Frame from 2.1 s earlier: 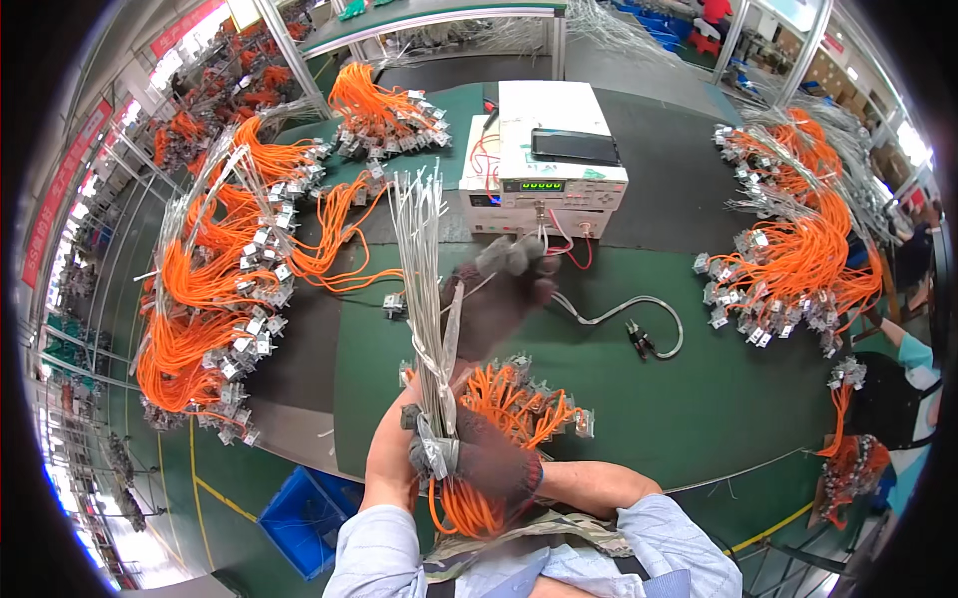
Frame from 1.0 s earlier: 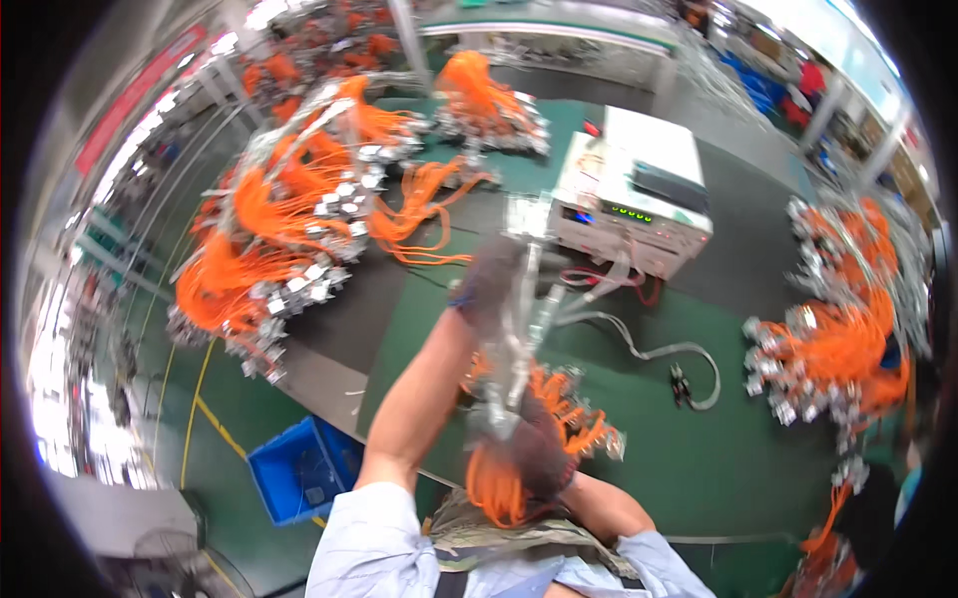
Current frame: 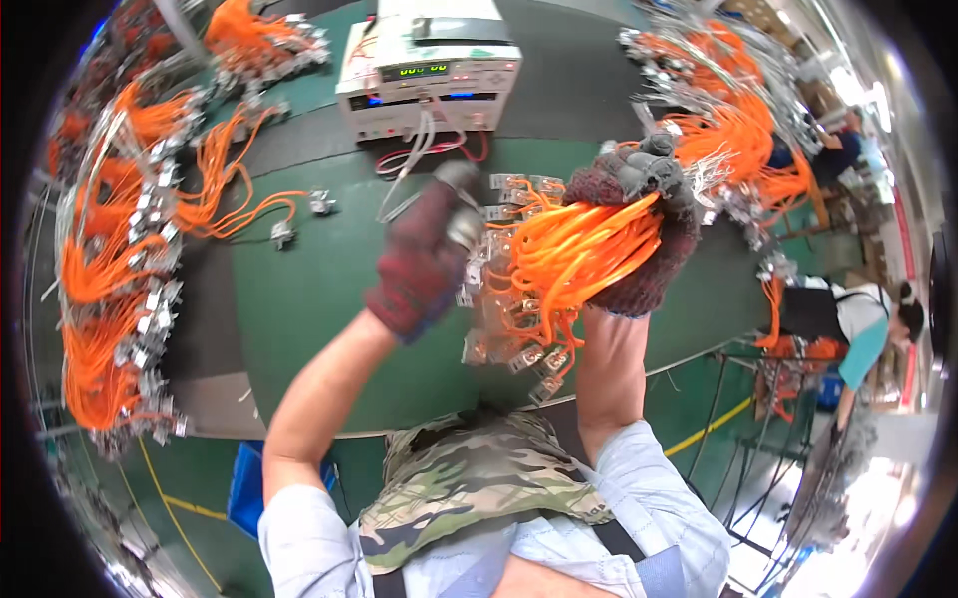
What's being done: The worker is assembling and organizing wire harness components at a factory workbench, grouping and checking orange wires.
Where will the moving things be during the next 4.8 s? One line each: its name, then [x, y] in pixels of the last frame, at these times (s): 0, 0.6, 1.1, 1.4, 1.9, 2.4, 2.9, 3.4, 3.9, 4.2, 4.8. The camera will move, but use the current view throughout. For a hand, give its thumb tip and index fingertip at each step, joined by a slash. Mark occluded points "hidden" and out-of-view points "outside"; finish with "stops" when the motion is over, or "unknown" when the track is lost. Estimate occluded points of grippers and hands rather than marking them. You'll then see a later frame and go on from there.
tied bundle of orange wires with metal connectors: [599, 247] [679, 329] [707, 323] [565, 266] [497, 280] [494, 285] [478, 279] [459, 279] [464, 264] [440, 253] [443, 286]
grey test lead with black clips: [494, 204] [494, 204] [458, 260] [326, 277] [302, 270] [302, 270] [299, 273] [250, 275] stops
left hand: [481, 222]/[471, 177] [528, 285]/[523, 246] [412, 279]/[416, 279] [288, 289]/[288, 279] [382, 249]/[383, 228] [418, 331]/[410, 294] [337, 342]/[337, 323] [427, 253]/[405, 227] [420, 221]/[407, 206] [413, 204]/[388, 182] [479, 391]/[469, 346]
right hand: [680, 186]/[671, 151] [782, 278]/[785, 251] [798, 298]/[795, 261] [519, 227]/[497, 204] [407, 269]/[398, 255] [418, 259]/[412, 249] [393, 256]/[390, 247] [457, 346]/[482, 310] [490, 402]/[518, 364] [470, 438]/[473, 403] [470, 414]/[484, 390]

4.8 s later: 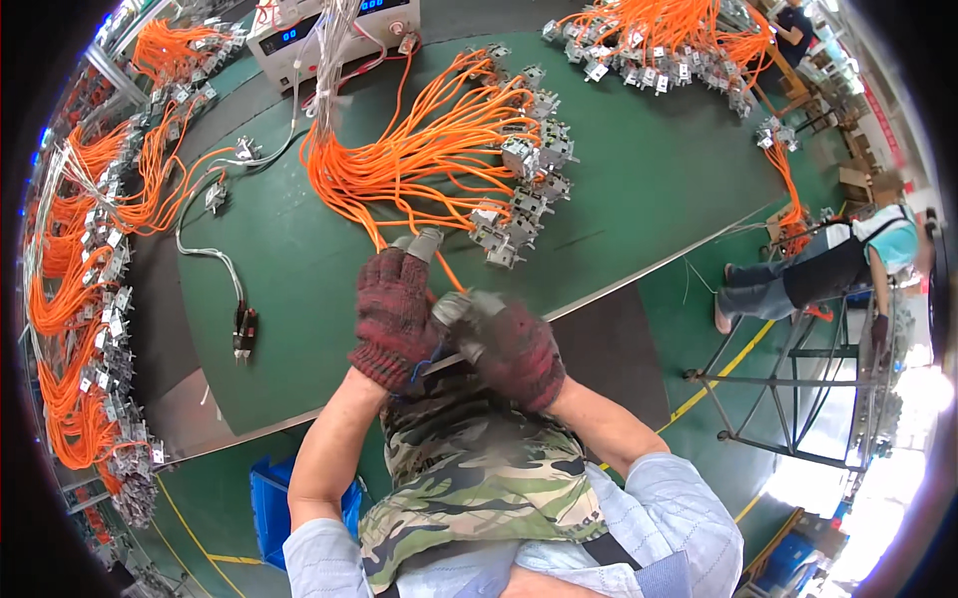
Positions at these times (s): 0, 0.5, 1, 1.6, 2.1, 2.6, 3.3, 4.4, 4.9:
tied bundle of orange wires with metal connectors: [382, 167] [381, 162] [385, 157] [394, 159] [399, 143] [387, 164] stops
left hand: [466, 302]/[435, 240] [418, 281]/[405, 261] [473, 258]/[485, 214] [470, 299]/[466, 257] [454, 248]/[450, 217] [454, 239]/[469, 212] [461, 260]/[461, 246] [441, 298]/[450, 271] [469, 292]/[477, 264]
right hand: [463, 341]/[470, 296] [447, 326]/[448, 293] [501, 249]/[555, 195] [517, 256]/[535, 213] [468, 260]/[479, 241] [465, 303]/[464, 287] [479, 318]/[476, 305] [501, 276]/[498, 251] [514, 174]/[522, 128]

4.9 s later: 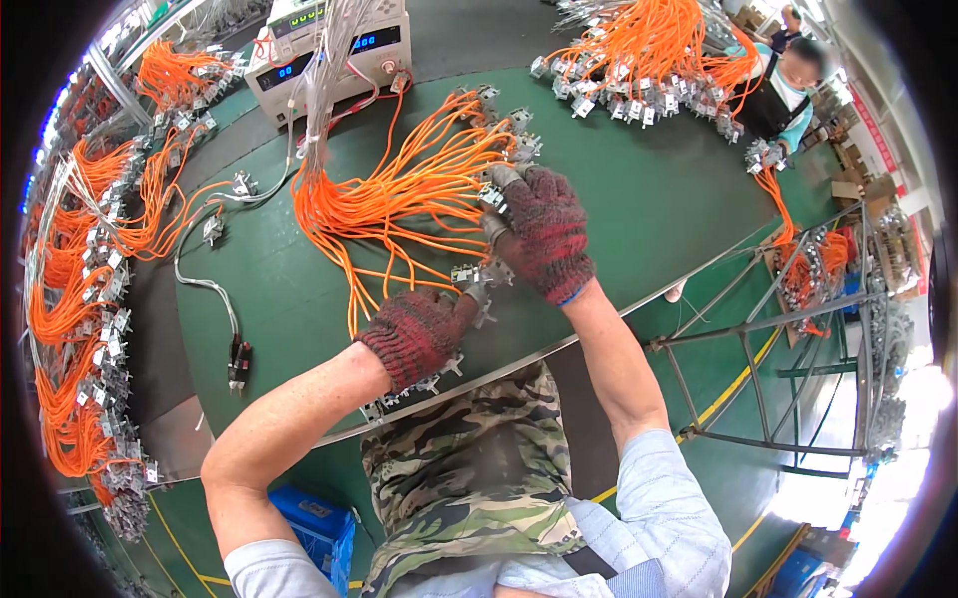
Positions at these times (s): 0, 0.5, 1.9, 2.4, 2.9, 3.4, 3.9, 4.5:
tied bundle of orange wires with metal connectors: [367, 202] [365, 207] [367, 215] [362, 216] [362, 218] [364, 218] [360, 221] [356, 221]
left hand: [452, 332]/[460, 305] [463, 306]/[461, 268] [428, 355]/[442, 325] [430, 350]/[426, 326] [450, 337]/[455, 307] [475, 253]/[474, 244] [482, 314]/[480, 286] [475, 308]/[484, 253]
right hand: [493, 217]/[499, 171] [494, 190]/[510, 177] [499, 239]/[496, 187] [461, 359]/[447, 310] [490, 354]/[471, 322] [504, 242]/[513, 200] [522, 280]/[509, 245] [506, 317]/[490, 278]

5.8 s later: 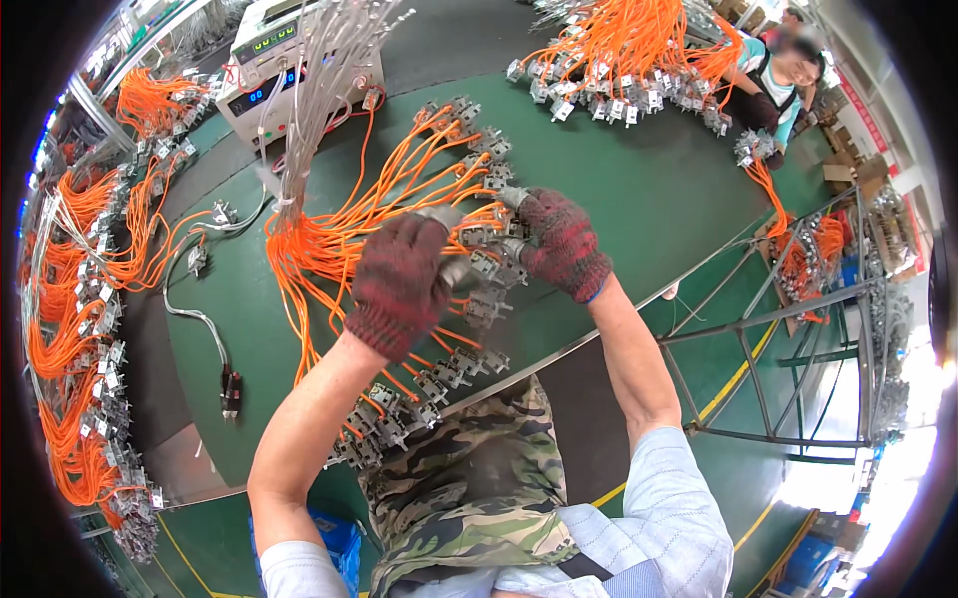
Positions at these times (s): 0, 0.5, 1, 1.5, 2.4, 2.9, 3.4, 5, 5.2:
tied bundle of orange wires with metal connectors: [329, 247] [337, 245] [349, 234] [342, 244] [324, 258] [324, 255] [320, 257] [339, 260] [333, 260]
left hand: [461, 271]/[451, 228] [460, 266]/[470, 235] [477, 239]/[463, 225] [483, 229]/[468, 220] [448, 300]/[458, 281] [454, 263]/[462, 228] [459, 266]/[472, 237] [455, 199]/[453, 190] [450, 199]/[450, 185]
right hand: [512, 246]/[506, 195] [506, 216]/[505, 191] [533, 234]/[523, 204] [515, 274]/[522, 227] [441, 364]/[460, 317] [502, 269]/[515, 232] [509, 286]/[517, 251] [447, 123]/[450, 98] [469, 152]/[478, 131]

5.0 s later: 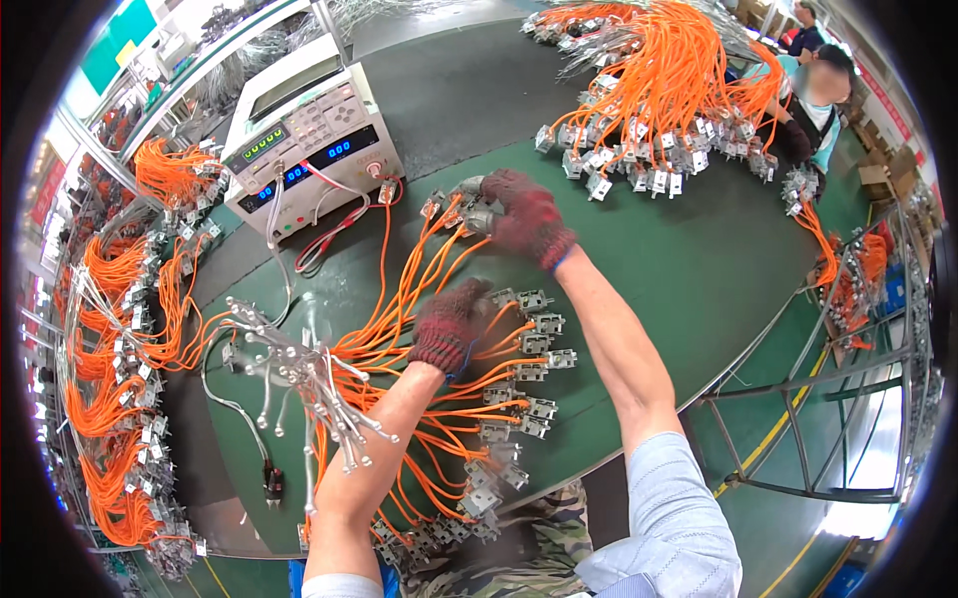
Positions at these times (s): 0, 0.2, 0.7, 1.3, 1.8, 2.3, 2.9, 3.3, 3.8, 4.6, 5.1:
tied bundle of orange wires with metal connectors: [367, 374] [362, 375] [391, 369] [353, 390] [363, 381] [365, 374] [357, 378] [350, 379] [351, 375] [372, 367] [366, 342]
left hand: [485, 302]/[483, 288] [478, 302]/[479, 284] [385, 218]/[364, 226] [398, 256]/[401, 262] [438, 264]/[437, 267] [439, 263]/[438, 265] [438, 267]/[435, 265] [441, 270]/[438, 268] [468, 285]/[443, 252] [482, 359]/[476, 326] [429, 529]/[388, 500]
right hand: [468, 222]/[470, 189] [495, 256]/[504, 226] [446, 202]/[453, 172] [463, 235]/[473, 229] [496, 232]/[495, 208] [472, 221]/[476, 213] [474, 219]/[492, 205] [446, 211]/[456, 203] [466, 226]/[488, 225] [530, 242]/[546, 242] [550, 223]/[564, 221]

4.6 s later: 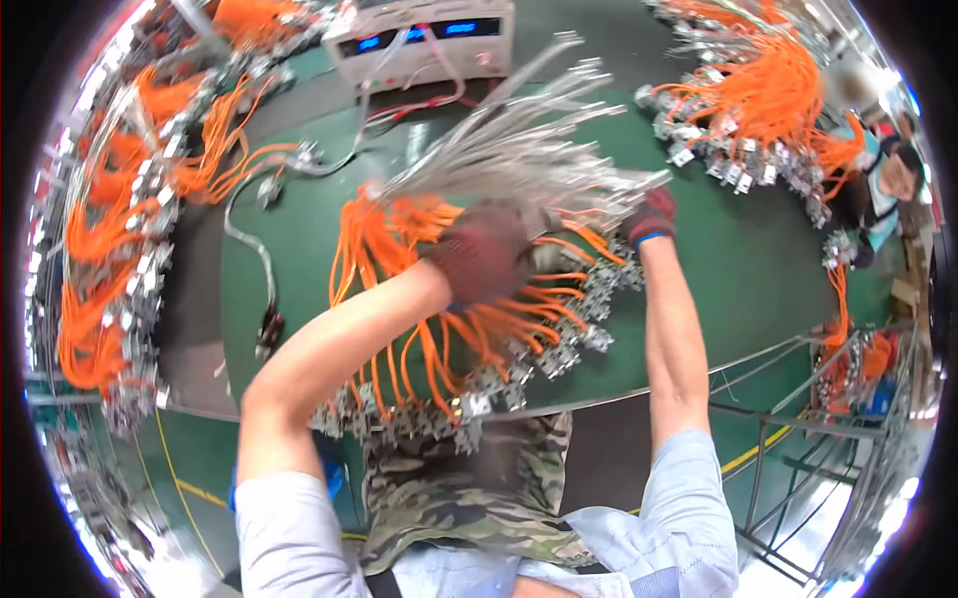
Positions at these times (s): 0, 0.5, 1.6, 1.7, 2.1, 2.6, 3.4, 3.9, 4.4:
tied bundle of orange wires with metal connectors: [404, 247] [415, 215] [424, 204] [418, 203] [416, 202] [411, 211] [415, 197] [409, 197] [405, 195]
grey test lead with black clips: [229, 226] [229, 226] [229, 226] [229, 226] [229, 226] [229, 226] [229, 226] [229, 226] [236, 195]
left hand: [541, 258]/[543, 227] [420, 422]/[392, 377] [430, 389]/[402, 353] [421, 386]/[397, 350] [414, 393]/[392, 354] [416, 386]/[400, 340] [414, 382]/[402, 349] [413, 375]/[396, 353] [277, 223]/[266, 220]
right hand: [608, 177]/[618, 185] [631, 168]/[640, 173] [444, 386]/[415, 359] [443, 385]/[414, 361] [443, 386]/[414, 364] [428, 392]/[433, 352] [432, 362]/[430, 346] [424, 379]/[401, 338] [436, 394]/[419, 363]

